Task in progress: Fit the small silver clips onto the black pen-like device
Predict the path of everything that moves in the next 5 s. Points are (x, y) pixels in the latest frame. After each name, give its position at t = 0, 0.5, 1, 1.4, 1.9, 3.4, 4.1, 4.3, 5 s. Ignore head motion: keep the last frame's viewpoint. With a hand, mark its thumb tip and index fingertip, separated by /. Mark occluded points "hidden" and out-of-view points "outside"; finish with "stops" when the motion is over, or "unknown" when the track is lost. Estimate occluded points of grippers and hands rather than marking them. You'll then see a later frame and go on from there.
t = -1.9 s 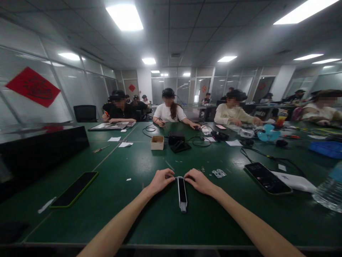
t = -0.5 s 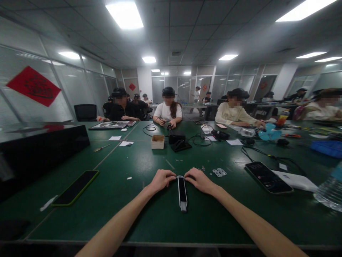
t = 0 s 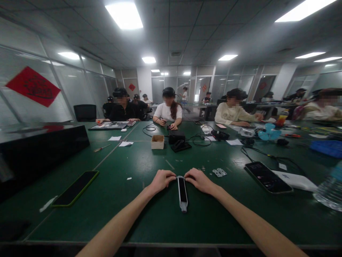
small silver clip: hidden hidden (203, 169) (203, 169) (203, 169) (203, 167) (180, 175) (179, 176) hidden
right hand: (186, 178)/(184, 179) (187, 179)/(184, 179) (186, 179)/(184, 180) (185, 179)/(183, 179) (187, 178)/(184, 177) (203, 167)/(202, 168) (181, 176)/(180, 178) (181, 176)/(180, 178) (188, 179)/(187, 179)

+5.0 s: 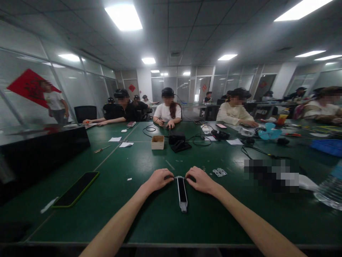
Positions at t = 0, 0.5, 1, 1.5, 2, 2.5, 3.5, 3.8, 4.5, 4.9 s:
right hand: (188, 179)/(187, 179) (187, 179)/(186, 180) (187, 179)/(186, 180) (187, 179)/(186, 180) (190, 177)/(188, 176) (203, 167)/(201, 167) (200, 172)/(202, 173) (203, 170)/(202, 171) (201, 171)/(202, 173) (202, 173)/(203, 176)

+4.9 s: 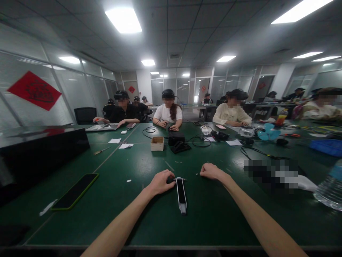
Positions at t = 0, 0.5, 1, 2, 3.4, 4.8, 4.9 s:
small silver clip: (200, 173) (198, 170) (178, 178) hidden hidden hidden hidden
right hand: (201, 174)/(202, 177) (199, 173)/(198, 172) (180, 177)/(181, 177) (187, 180)/(186, 180) (186, 180)/(185, 180) (202, 171)/(202, 173) (200, 171)/(200, 173)

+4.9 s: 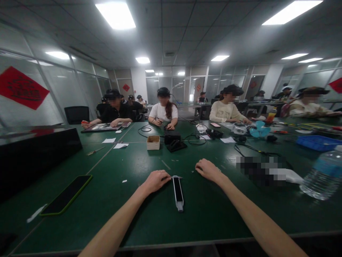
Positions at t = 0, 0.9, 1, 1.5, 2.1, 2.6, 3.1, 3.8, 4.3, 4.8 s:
small silver clip: (196, 167) (177, 175) (175, 176) (175, 176) hidden hidden hidden hidden hidden hidden
right hand: (196, 169)/(196, 170) (179, 177)/(178, 178) (178, 177)/(177, 179) (177, 177)/(176, 179) (182, 174)/(181, 175) (183, 178)/(182, 179) (183, 178)/(182, 179) (183, 179)/(182, 179) (183, 179)/(182, 180) (200, 161)/(199, 162)

